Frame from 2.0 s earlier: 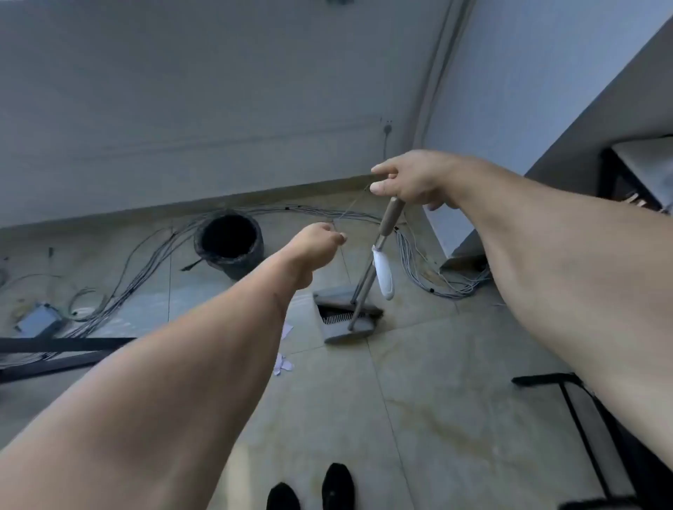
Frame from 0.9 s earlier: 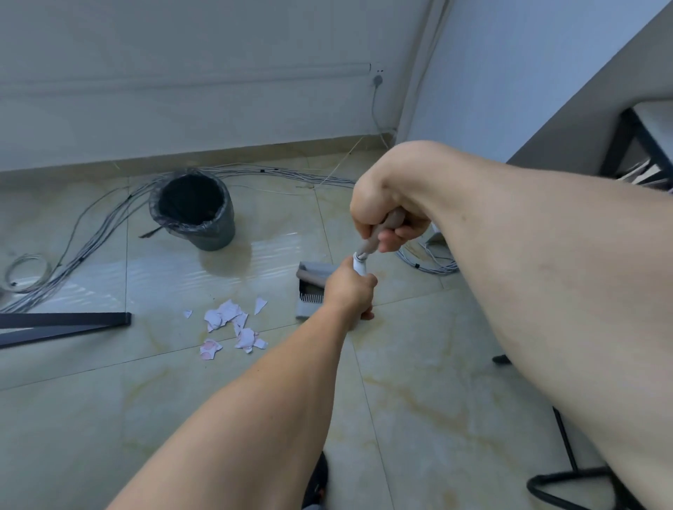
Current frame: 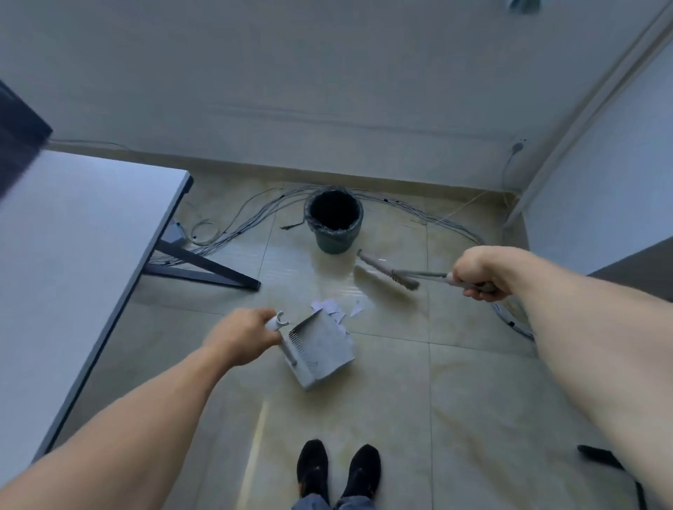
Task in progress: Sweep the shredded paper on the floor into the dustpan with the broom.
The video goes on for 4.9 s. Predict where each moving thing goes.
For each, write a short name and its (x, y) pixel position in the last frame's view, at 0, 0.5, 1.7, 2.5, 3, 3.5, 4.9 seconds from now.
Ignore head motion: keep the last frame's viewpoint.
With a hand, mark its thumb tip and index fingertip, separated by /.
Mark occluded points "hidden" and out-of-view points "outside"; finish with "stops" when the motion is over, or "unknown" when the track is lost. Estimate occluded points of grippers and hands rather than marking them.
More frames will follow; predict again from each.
grey long-handled broom: (421, 276) (378, 289) (317, 304) (283, 298) (343, 296) (386, 284) (339, 333)
grey dustpan with white handle: (316, 348) (254, 367) (274, 348) (245, 353) (265, 346) (278, 342) (260, 349)
pile of shredded paper scraps: (334, 312) (334, 312) (277, 337) (232, 334) (232, 334) (232, 334) (246, 356)
left hand: (279, 333)/(277, 331) (219, 363)/(216, 361) (250, 327)/(251, 327) (213, 347)/(207, 349) (237, 333)/(236, 331) (258, 319)/(255, 316) (239, 322)/(241, 317)
right hand: (461, 277)/(460, 284) (411, 299)/(412, 307) (368, 289)/(364, 303) (307, 315)/(305, 317) (388, 317)/(391, 321) (427, 308)/(421, 309) (417, 334)/(401, 333)

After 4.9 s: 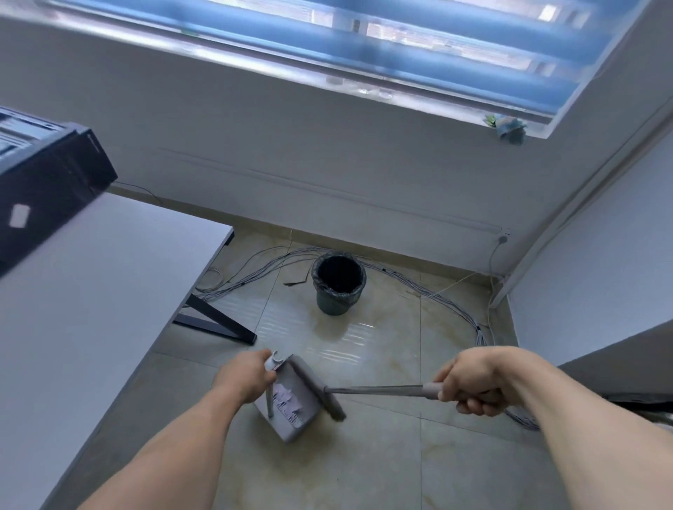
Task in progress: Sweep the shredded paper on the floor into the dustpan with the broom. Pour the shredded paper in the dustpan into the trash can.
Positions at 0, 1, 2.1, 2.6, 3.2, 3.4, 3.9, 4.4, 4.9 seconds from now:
grey long-handled broom: (373, 390) (444, 341) (440, 277) (440, 282) (476, 286) (481, 288) (474, 287) (478, 283) (504, 306)
grey dustpan with white handle: (287, 401) (355, 272) (382, 217) (386, 219) (400, 224) (404, 228) (403, 227) (367, 225) (418, 344)
pile of shredded paper scraps: (287, 404) (351, 276) hidden hidden hidden hidden hidden hidden hidden
left hand: (270, 371)/(272, 366) (365, 212)/(361, 214) (417, 240)/(419, 244) (424, 246)/(421, 250) (434, 274)/(425, 277) (432, 277)/(425, 282) (425, 273)/(422, 278) (412, 240)/(412, 237) (424, 288)/(422, 291)
right hand: (447, 396)/(430, 395) (490, 321)/(482, 331) (494, 272)/(479, 281) (494, 278)/(478, 288) (501, 287)/(493, 295) (505, 289)/(500, 294) (505, 288)/(496, 296) (530, 266)/(513, 277) (538, 293)/(528, 297)

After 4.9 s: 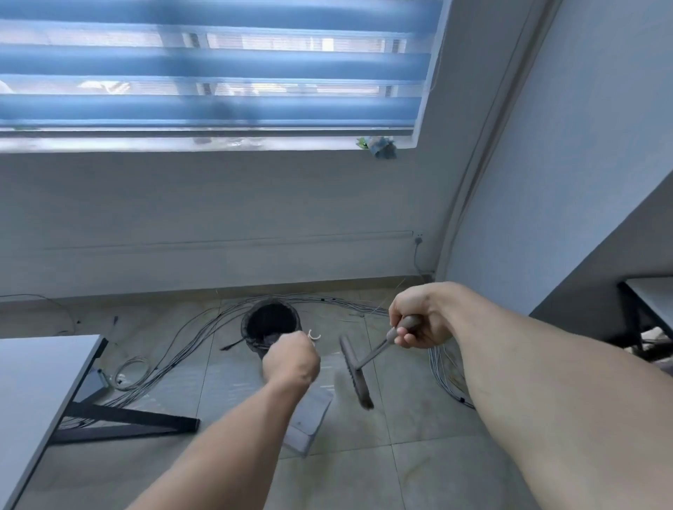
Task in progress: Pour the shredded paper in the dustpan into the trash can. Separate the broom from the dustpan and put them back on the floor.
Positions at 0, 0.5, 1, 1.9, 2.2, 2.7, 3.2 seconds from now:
grey long-handled broom: (373, 353) (382, 350) (358, 369) (341, 380) (334, 377) (330, 376) (329, 372)
grey dustpan with white handle: (306, 419) (349, 388) (338, 393) (325, 404) (322, 404) (317, 407) (318, 400)
left hand: (299, 353)/(303, 355) (381, 385)/(378, 388) (386, 403)/(386, 389) (381, 406)/(373, 379) (371, 396)/(364, 379) (366, 393)/(362, 380) (364, 383)/(346, 371)
right hand: (401, 329)/(393, 337) (410, 351)/(401, 353) (398, 370)/(396, 382) (377, 373)/(376, 376) (361, 368)/(362, 371) (351, 359)/(355, 371) (336, 341)/(353, 356)

